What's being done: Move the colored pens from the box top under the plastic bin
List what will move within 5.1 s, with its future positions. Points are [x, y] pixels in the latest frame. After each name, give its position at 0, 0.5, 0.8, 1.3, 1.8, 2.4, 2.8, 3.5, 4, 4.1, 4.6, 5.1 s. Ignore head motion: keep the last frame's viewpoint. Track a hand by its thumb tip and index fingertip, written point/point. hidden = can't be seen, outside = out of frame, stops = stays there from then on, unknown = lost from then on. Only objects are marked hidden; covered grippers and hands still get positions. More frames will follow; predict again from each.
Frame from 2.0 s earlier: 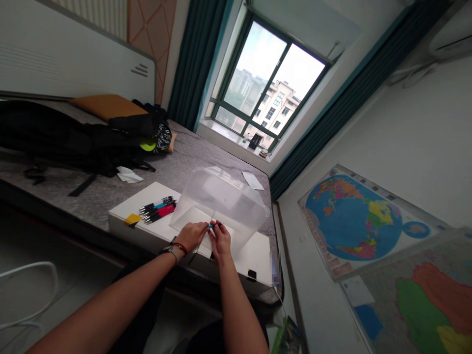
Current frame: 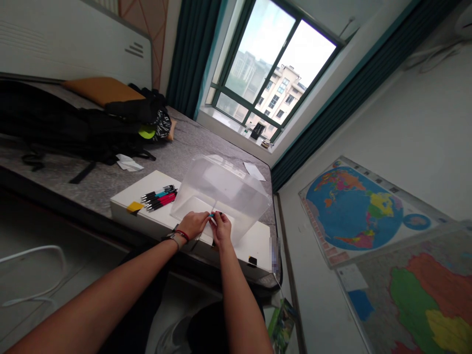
teal and black pen: [211, 214] [211, 213] [209, 212] [199, 204] [199, 205] [203, 210] [205, 216] [207, 213] [202, 192] [204, 194] [201, 199] [210, 209]
left hand: [210, 219]/[209, 218] [209, 218]/[208, 218] [207, 215]/[206, 216] [199, 207]/[200, 207] [199, 208]/[201, 209] [207, 215]/[205, 208] [207, 217]/[205, 211] [207, 215]/[204, 214] [208, 194]/[208, 200] [209, 195]/[211, 198] [211, 201]/[210, 201] [217, 210]/[215, 210]

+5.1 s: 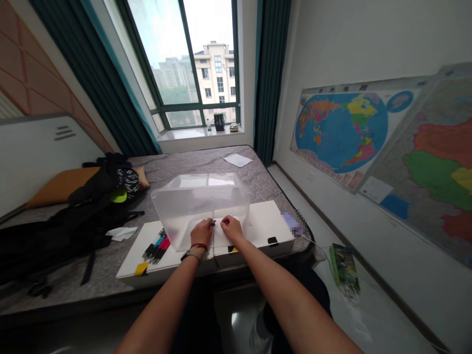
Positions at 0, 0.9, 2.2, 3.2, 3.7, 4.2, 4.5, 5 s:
left hand: [213, 221]/[213, 222] [212, 225]/[212, 225] [212, 221]/[212, 221] [211, 219]/[216, 220] [212, 218]/[217, 221] [211, 217]/[207, 232] stops

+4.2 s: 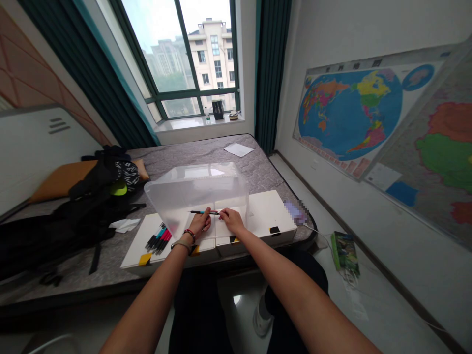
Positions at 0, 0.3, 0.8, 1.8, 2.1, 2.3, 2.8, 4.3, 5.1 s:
teal and black pen: [204, 212] [204, 213] [203, 212] [203, 212] [203, 212] [203, 212] [204, 212] [215, 222] [217, 222]
left hand: [211, 208]/[207, 222] [211, 209]/[208, 224] [210, 209]/[207, 223] [210, 209]/[207, 223] [210, 208]/[207, 223] [210, 208]/[207, 223] [210, 208]/[207, 223] [211, 208]/[213, 212] [207, 207]/[213, 213]
right hand: [220, 213]/[219, 216] [222, 211]/[220, 217] [221, 214]/[219, 216] [221, 213]/[220, 216] [221, 214]/[220, 217] [221, 214]/[220, 214] [222, 213]/[220, 214] [216, 226]/[211, 223] unknown

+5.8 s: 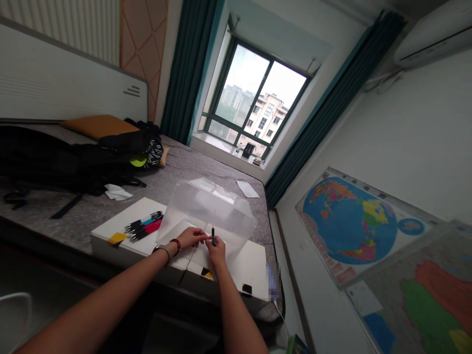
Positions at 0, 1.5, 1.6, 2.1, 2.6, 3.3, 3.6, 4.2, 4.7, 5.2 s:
teal and black pen: [213, 237] [204, 231] stops
left hand: [208, 237]/[207, 239] [193, 221]/[195, 221] stops

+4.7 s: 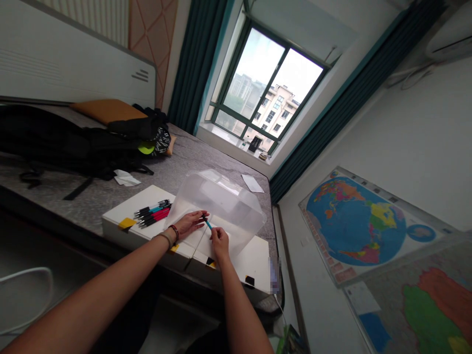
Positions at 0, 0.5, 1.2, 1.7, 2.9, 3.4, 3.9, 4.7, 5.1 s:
teal and black pen: [209, 224] [209, 224] [209, 224] [209, 224] [199, 226] [208, 225] [207, 225] [131, 197] [151, 200]
left hand: [202, 213]/[205, 213] [202, 213]/[205, 213] [201, 213]/[204, 212] [201, 213]/[204, 212] [199, 209]/[201, 210] [200, 211]/[203, 210] [210, 219]/[211, 216] [118, 216]/[129, 208] [141, 206]/[149, 204]
right hand: [214, 229]/[212, 232] [216, 228]/[211, 233] [215, 229]/[212, 231] [216, 228]/[210, 233] [199, 241]/[204, 226] [211, 231]/[209, 230] [215, 228]/[209, 231] [217, 227]/[211, 234] [217, 227]/[211, 235]

